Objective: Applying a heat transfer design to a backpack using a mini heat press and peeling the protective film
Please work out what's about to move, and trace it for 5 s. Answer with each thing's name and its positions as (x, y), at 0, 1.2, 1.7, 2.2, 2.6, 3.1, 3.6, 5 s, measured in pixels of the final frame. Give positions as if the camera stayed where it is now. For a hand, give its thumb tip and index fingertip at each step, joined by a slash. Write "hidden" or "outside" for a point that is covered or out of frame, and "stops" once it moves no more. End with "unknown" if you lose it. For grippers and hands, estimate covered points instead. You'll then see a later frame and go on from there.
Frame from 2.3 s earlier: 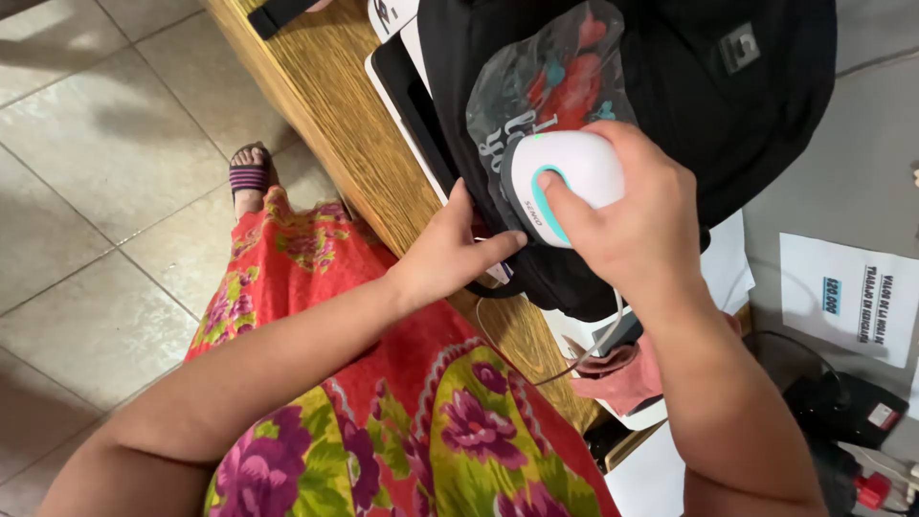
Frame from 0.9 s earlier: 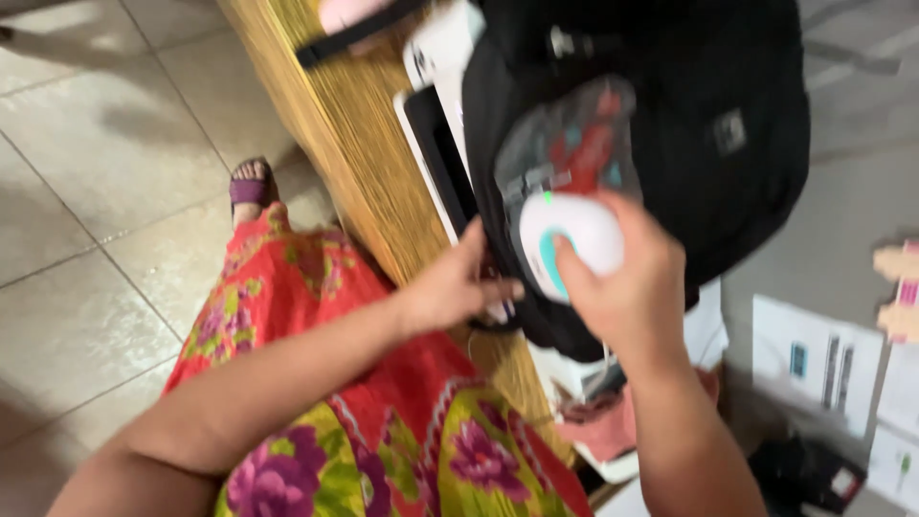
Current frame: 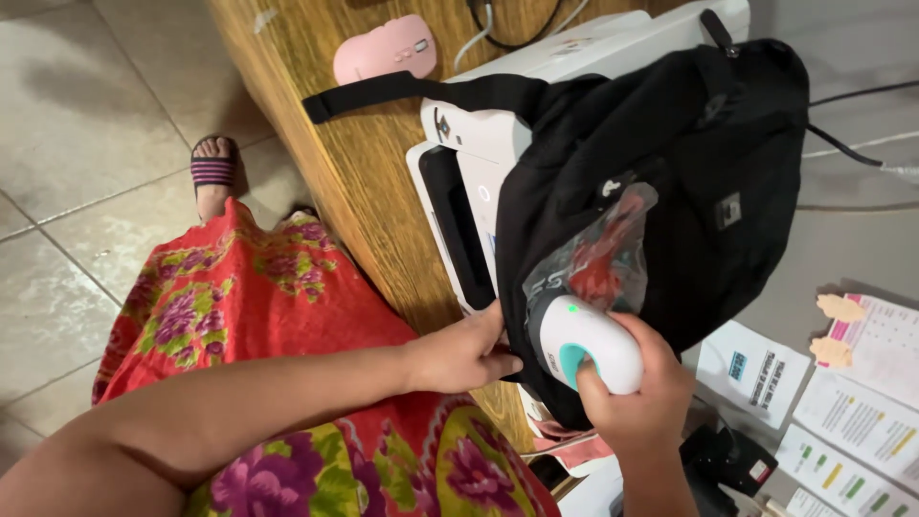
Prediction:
white and teal mini heat press: (583, 342) (599, 344) (606, 349) (670, 321) (665, 317) (662, 321) (642, 364) (618, 408)
black backpack: (646, 215) (652, 212) (656, 214) (672, 216) (670, 216) (671, 222) (661, 232) (657, 255)
left hand: (522, 363)/(535, 316) (524, 365)/(537, 313) (547, 353)/(541, 304) (552, 315)/(534, 275) (549, 311)/(538, 270) (557, 312)/(540, 267) (553, 372)/(537, 319) (540, 377)/(535, 326)
right hand: (591, 360)/(615, 316) (594, 358)/(617, 313) (593, 356)/(619, 312) (645, 308)/(676, 277) (635, 309)/(658, 273) (635, 307)/(655, 270) (605, 340)/(629, 303) (599, 369)/(616, 325)

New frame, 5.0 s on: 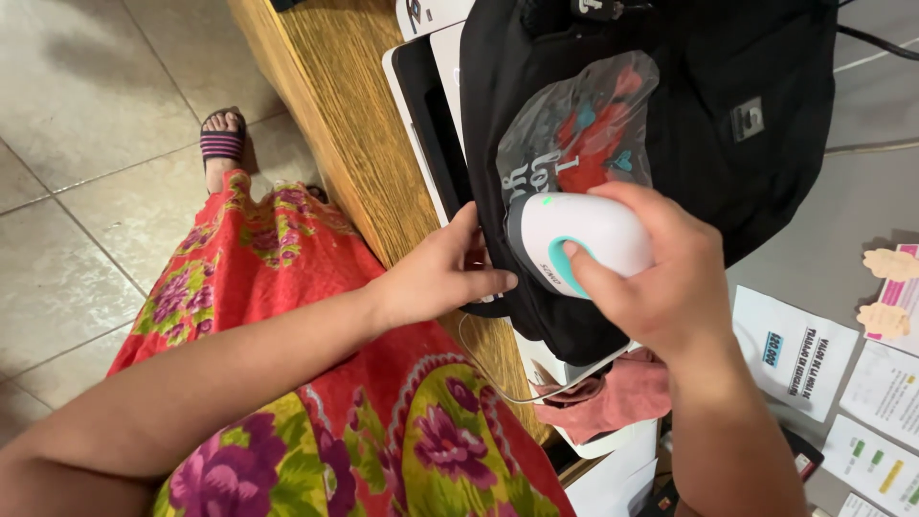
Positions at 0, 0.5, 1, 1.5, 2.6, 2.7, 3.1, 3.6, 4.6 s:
white and teal mini heat press: (577, 241) (831, 364) (895, 362) (719, 227) (772, 251) (772, 251) hidden hidden hidden
pink cloth: (610, 398) (610, 398) (610, 398) (610, 398) (610, 398) (665, 408) (719, 427) (626, 273) (641, 240)
black backpack: (646, 122) (676, 139) (680, 132) (641, 121) (711, 152) (710, 150) (699, 154) (684, 122) (675, 121)
left hand: (513, 281)/(510, 228) (535, 268)/(512, 211) (549, 264)/(541, 202) (518, 257)/(508, 185) (550, 259)/(516, 189) (554, 258)/(530, 197) (555, 262)/(536, 181) (540, 262)/(525, 189) (544, 264)/(518, 176)
right hand: (573, 248)/(594, 195) (759, 337)/(820, 303) (856, 322)/(852, 331) (702, 211)/(720, 201) (721, 423)/(712, 433) (814, 371)/(792, 388) (844, 445)/(857, 459) (607, 237)/(598, 210) (614, 158)/(613, 147)

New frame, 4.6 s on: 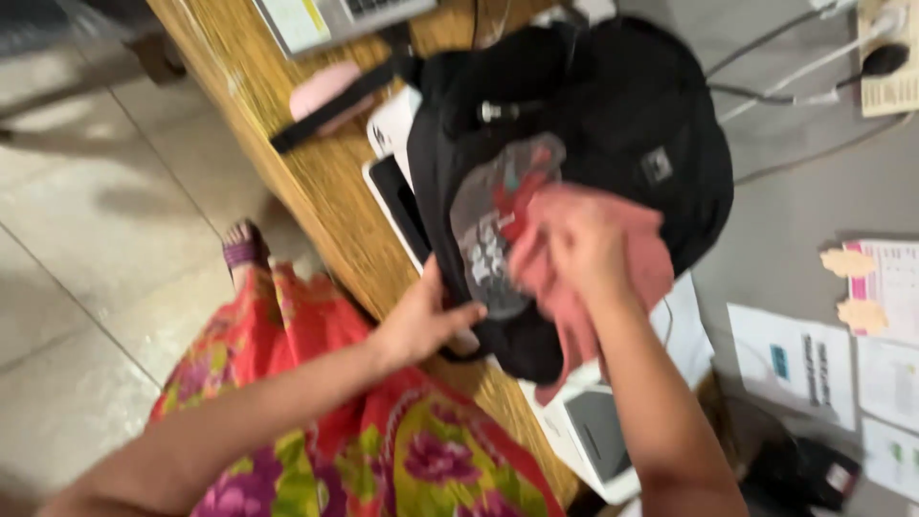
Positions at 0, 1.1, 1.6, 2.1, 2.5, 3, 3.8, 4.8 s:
pink cloth: (596, 273) (586, 231) (568, 225) (559, 244) (558, 240) (552, 231) (570, 257) (577, 264)
left hand: (498, 306)/(468, 239) (488, 306)/(468, 253) (487, 316)/(461, 246) (491, 314)/(464, 249) (488, 310)/(464, 255) (484, 312)/(463, 258) (482, 314)/(461, 264) (477, 297)/(458, 269)
right hand: (544, 212)/(541, 204) (533, 160)/(535, 145) (489, 202)/(477, 184) (482, 243)/(451, 235) (481, 246)/(450, 238) (475, 243)/(442, 237) (501, 285)/(466, 287) (519, 306)/(489, 316)

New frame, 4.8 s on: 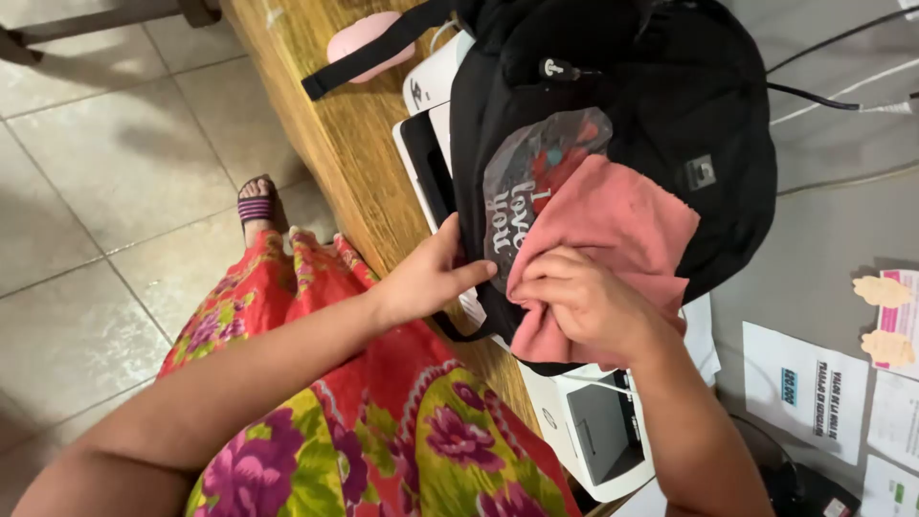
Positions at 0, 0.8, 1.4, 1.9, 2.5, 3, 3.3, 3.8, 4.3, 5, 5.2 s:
pink cloth: (606, 251) (601, 248) (664, 254) (692, 258) (692, 258) (692, 258) (692, 258) (692, 258) (692, 258) (704, 246) (708, 221)
black backpack: (615, 165) (608, 169) (624, 182) stops
clear transfer film over heart design: (534, 180) (534, 180) (534, 180) (534, 180) (534, 180) (534, 180) (554, 202) (552, 207) (548, 212) (539, 216) (539, 216)
left hand: (501, 267)/(483, 237) (488, 259)/(485, 230) (503, 296)/(460, 260) (563, 169)/(601, 107) (553, 142)/(588, 91) (553, 140)/(589, 92) (554, 139)/(589, 92) (552, 141)/(588, 94) (559, 141)/(592, 93) (583, 126)/(608, 134) (587, 126)/(611, 135)
right hand: (543, 282)/(509, 290) (522, 290)/(490, 281) (634, 235)/(611, 217) (623, 156)/(637, 120) (608, 146)/(627, 127) (608, 145)/(627, 132) (623, 145)/(628, 138) (628, 149)/(626, 143) (629, 147)/(627, 143) (681, 213)/(679, 210) (677, 167)/(680, 174)

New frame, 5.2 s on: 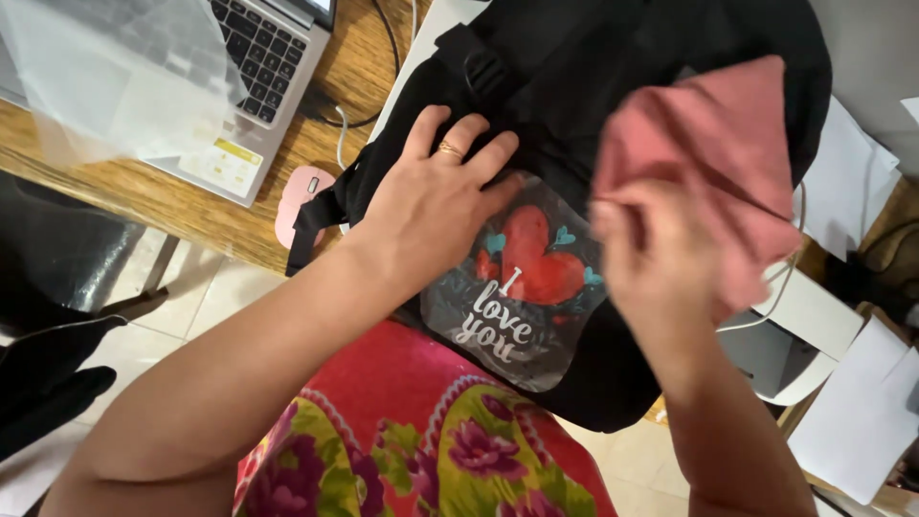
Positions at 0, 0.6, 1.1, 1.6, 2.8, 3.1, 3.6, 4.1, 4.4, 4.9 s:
pink cloth: (701, 169) (676, 182) (671, 186) (666, 171) (686, 177) stops
clear transfer film over heart design: (514, 281) (514, 281) (514, 281) (514, 281) (514, 281) (509, 294) (510, 296) (508, 299) stops
left hand: (489, 209)/(522, 186) (485, 207)/(507, 184) (487, 200)/(508, 177) (485, 201)/(507, 178) (469, 190)/(488, 172) (462, 194)/(491, 173) (470, 192)/(490, 175) (464, 195)/(490, 177) (466, 194)/(490, 176) (482, 214)/(485, 178)
right hand: (601, 203)/(611, 201) (543, 198)/(519, 184) (540, 198)/(520, 183) (538, 194)/(520, 180) (536, 188)/(498, 173) (515, 185)/(513, 182) (525, 221)/(525, 223) (523, 236)/(524, 239) (523, 241)/(523, 246) (545, 215)/(527, 201)

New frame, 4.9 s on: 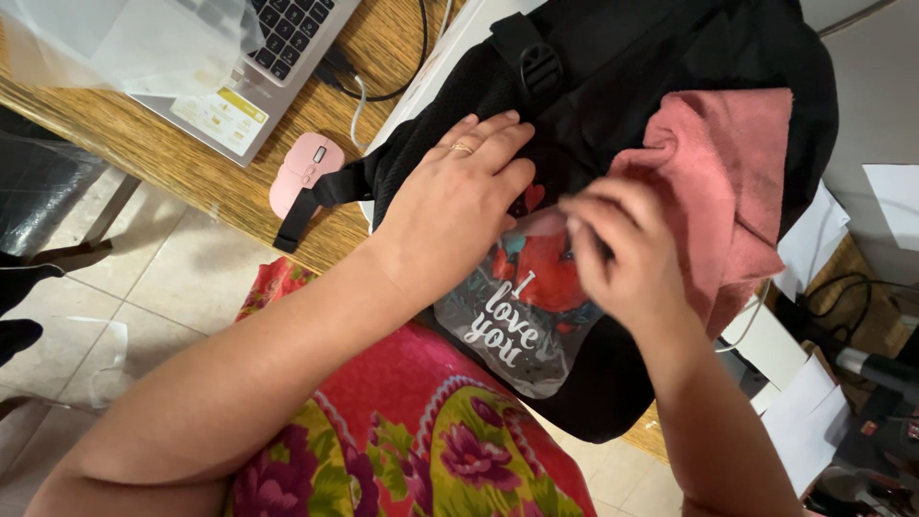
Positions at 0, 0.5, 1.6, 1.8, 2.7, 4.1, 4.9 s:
left hand: (517, 210)/(526, 174) (516, 210)/(528, 171) (525, 189)/(534, 179) (516, 201)/(531, 171) (516, 193)/(524, 179) (512, 200)/(553, 156) (512, 196)/(550, 156)
right hand: (580, 220)/(565, 203) (606, 203)/(556, 184) outside (799, 179)/(822, 167) unknown

